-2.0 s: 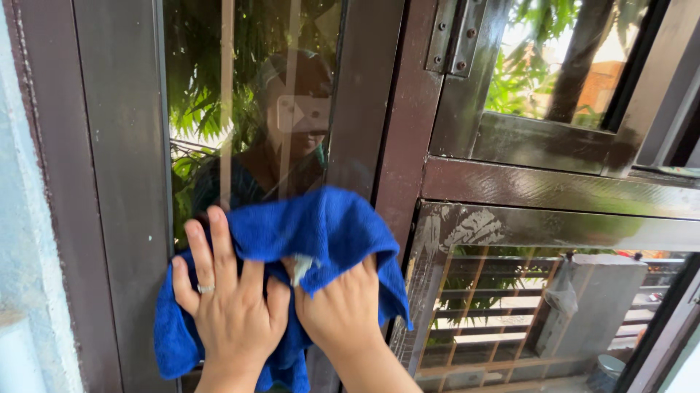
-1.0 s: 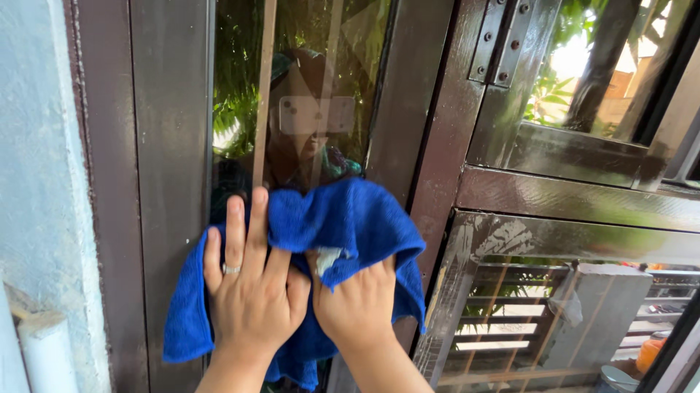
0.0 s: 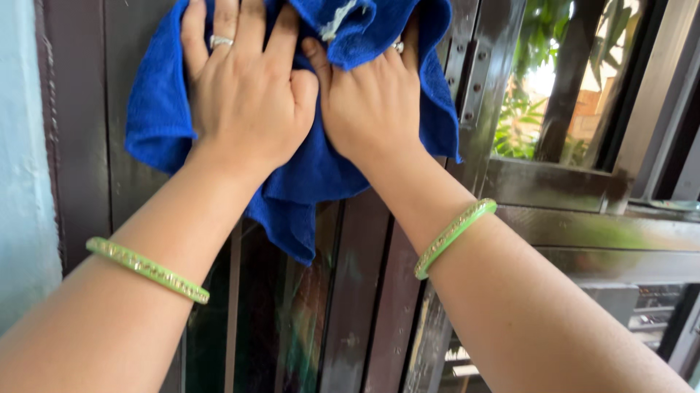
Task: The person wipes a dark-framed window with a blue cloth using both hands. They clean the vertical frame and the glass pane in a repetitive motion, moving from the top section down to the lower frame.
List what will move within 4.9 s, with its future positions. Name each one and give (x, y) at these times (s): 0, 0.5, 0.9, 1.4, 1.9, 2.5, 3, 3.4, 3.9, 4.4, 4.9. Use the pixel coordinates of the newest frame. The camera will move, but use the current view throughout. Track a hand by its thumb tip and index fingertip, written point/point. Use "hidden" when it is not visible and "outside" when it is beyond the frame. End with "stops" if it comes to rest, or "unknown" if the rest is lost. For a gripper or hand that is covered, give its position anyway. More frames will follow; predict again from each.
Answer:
blue cleaning cloth: (295, 98) (296, 146) (311, 223) (320, 79) (323, 66) (307, 193) (312, 130) (309, 141) (306, 154) (300, 236) (292, 348)
left hand: (298, 67)/(290, 4) (296, 118)/(302, 89) (307, 210)/(304, 169) (355, 46)/outside (357, 42)/outside (328, 182)/(328, 120) (336, 126)/(346, 52) unknown
right hand: (308, 48)/(323, 16) (315, 111)/(321, 89) (318, 193)/(343, 159) outside (362, 12)/outside (324, 164)/(354, 105) (338, 99)/(368, 47) unknown

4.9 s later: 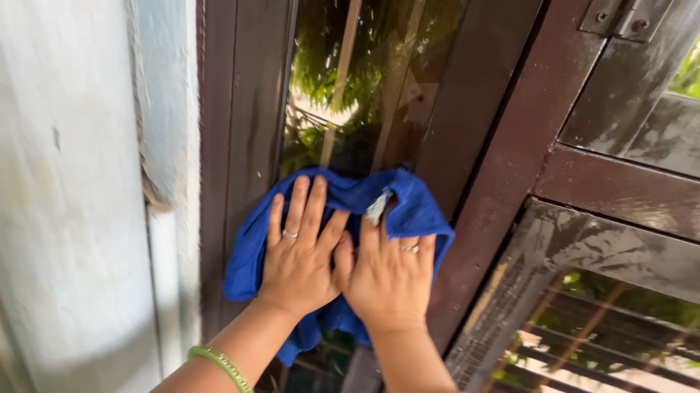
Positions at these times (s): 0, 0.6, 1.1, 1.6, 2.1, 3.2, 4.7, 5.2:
blue cleaning cloth: (337, 257) (329, 284) (358, 125) (335, 192) (362, 68) (336, 199) (343, 107) (322, 233)
left hand: (348, 241)/(346, 205) (345, 274)/(340, 242) (390, 111)/(389, 63) (367, 176)/(375, 134) (404, 55)/outside (362, 191)/(357, 144) (383, 95)/(389, 37) (348, 213)/(350, 171)
right hand: (343, 239)/(377, 196) (339, 270)/(366, 231) (385, 108)/(430, 49) (360, 187)/(400, 144) (391, 62)/outside (352, 192)/(387, 145) (376, 98)/(416, 35) (341, 214)/(371, 174)

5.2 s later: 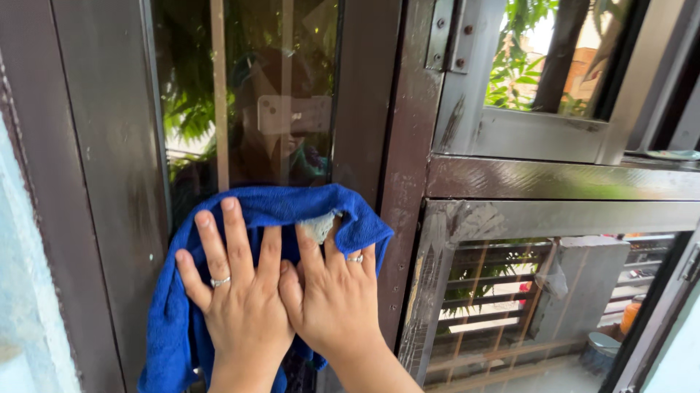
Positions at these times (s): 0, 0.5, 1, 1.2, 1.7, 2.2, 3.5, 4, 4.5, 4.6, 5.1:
blue cleaning cloth: (268, 293) (281, 236) (347, 256) (347, 299) (329, 170) (340, 96) (352, 83) (359, 134) (333, 207) (327, 205) (304, 100)
left hand: (286, 261)/(275, 218) (302, 203)/(269, 166) (390, 234)/(371, 192) (382, 285)/(362, 249) (363, 159)/(352, 108) (408, 108)/(381, 25) (378, 53)/outside (372, 122)/(362, 47) (340, 206)/(327, 135) (337, 210)/(329, 137) (335, 119)/(349, 24)
right hand: (284, 267)/(302, 217) (297, 213)/(298, 155) (375, 254)/(393, 200) (365, 306)/(387, 248) (363, 173)/(381, 114) (362, 43)/outside (352, 22)/outside (348, 98)/(412, 13) (311, 188)/(380, 90) (306, 191)/(375, 89) (300, 88)/outside

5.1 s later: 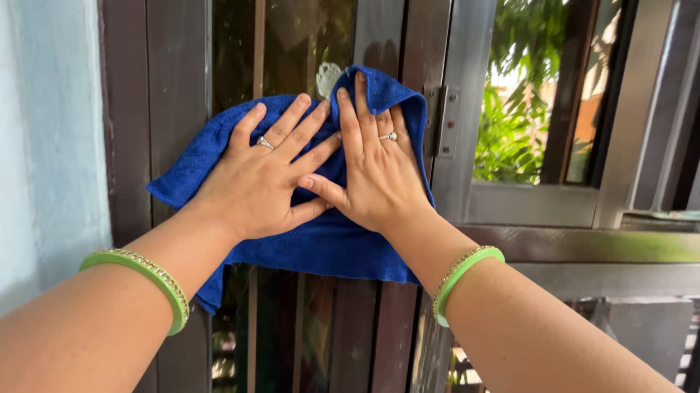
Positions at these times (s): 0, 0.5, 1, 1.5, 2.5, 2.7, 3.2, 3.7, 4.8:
blue cleaning cloth: (304, 188) (299, 149) (302, 187) (289, 265) (285, 184) (286, 150) (292, 176) (285, 259) (284, 196)
left hand: (329, 200)/(339, 134) (327, 140)/(330, 73) (319, 167)/(314, 111) (306, 247)/(303, 195) (321, 170)/(310, 105) (330, 133)/(314, 63) (325, 155)/(306, 91) (319, 243)/(299, 187) (320, 182)/(322, 121)
right hand: (301, 179)/(350, 88) (304, 130)/(363, 55) (304, 157)/(363, 95) (291, 243)/(341, 182) (294, 175)/(350, 92) (284, 120)/(358, 47) (281, 145)/(350, 79) (277, 245)/(334, 176) (290, 172)/(353, 106)

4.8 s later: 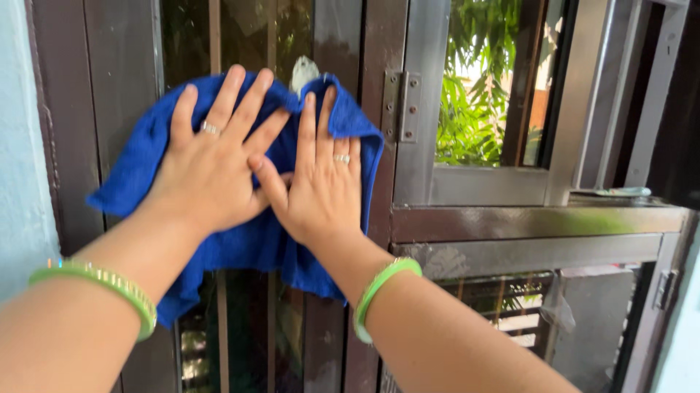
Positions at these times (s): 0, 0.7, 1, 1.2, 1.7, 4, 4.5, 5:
blue cleaning cloth: (249, 188) (254, 104) (255, 116) (255, 143) (254, 207) (177, 117) (180, 167) (173, 215)
left hand: (286, 173)/(284, 111) (287, 79)/(276, 12) (283, 84)/(274, 21) (283, 106)/(268, 45) (284, 184)/(265, 127) (158, 87)/(154, 34) (174, 152)/(187, 127) (178, 198)/(190, 171)
right hand: (254, 163)/(315, 95) (256, 65)/(317, 2) (256, 77)/(316, 13) (254, 100)/(312, 37) (252, 181)/(304, 116) (166, 55)/outside (170, 106)/(192, 37) (168, 155)/(186, 91)

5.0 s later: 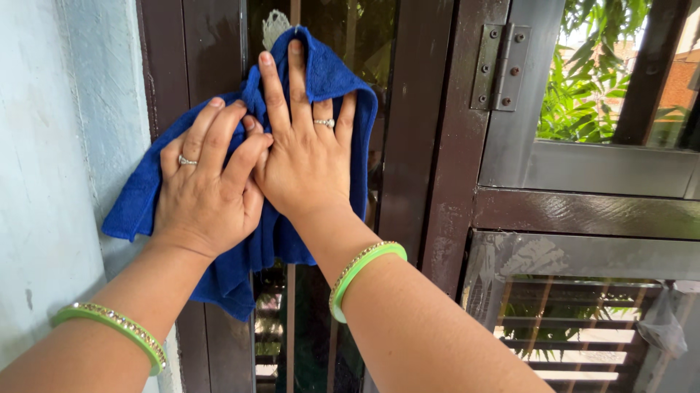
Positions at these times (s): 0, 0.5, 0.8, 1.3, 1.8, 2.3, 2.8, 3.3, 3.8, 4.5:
blue cleaning cloth: (252, 180) (250, 214) (247, 238) (250, 277) (340, 298) (383, 213) (412, 131) (419, 188) (407, 256) (398, 312)
left hand: (256, 164)/(268, 137) (256, 199)/(265, 171) (256, 226)/(264, 199) (274, 283)/(258, 244) (385, 320)/(345, 266) (435, 235)/(416, 158) (490, 127)/(426, 43) (477, 192)/(412, 130) (455, 278)/(400, 220) (439, 336)/(389, 278)
right hand: (249, 120)/(267, 54) (247, 158)/(265, 94) (245, 185)/(262, 123) (242, 259)/(245, 185) (345, 277)/(342, 202) (406, 174)/(411, 102) (433, 58)/outside (427, 135)/(457, 56) (416, 226)/(441, 159) (405, 285)/(430, 224)

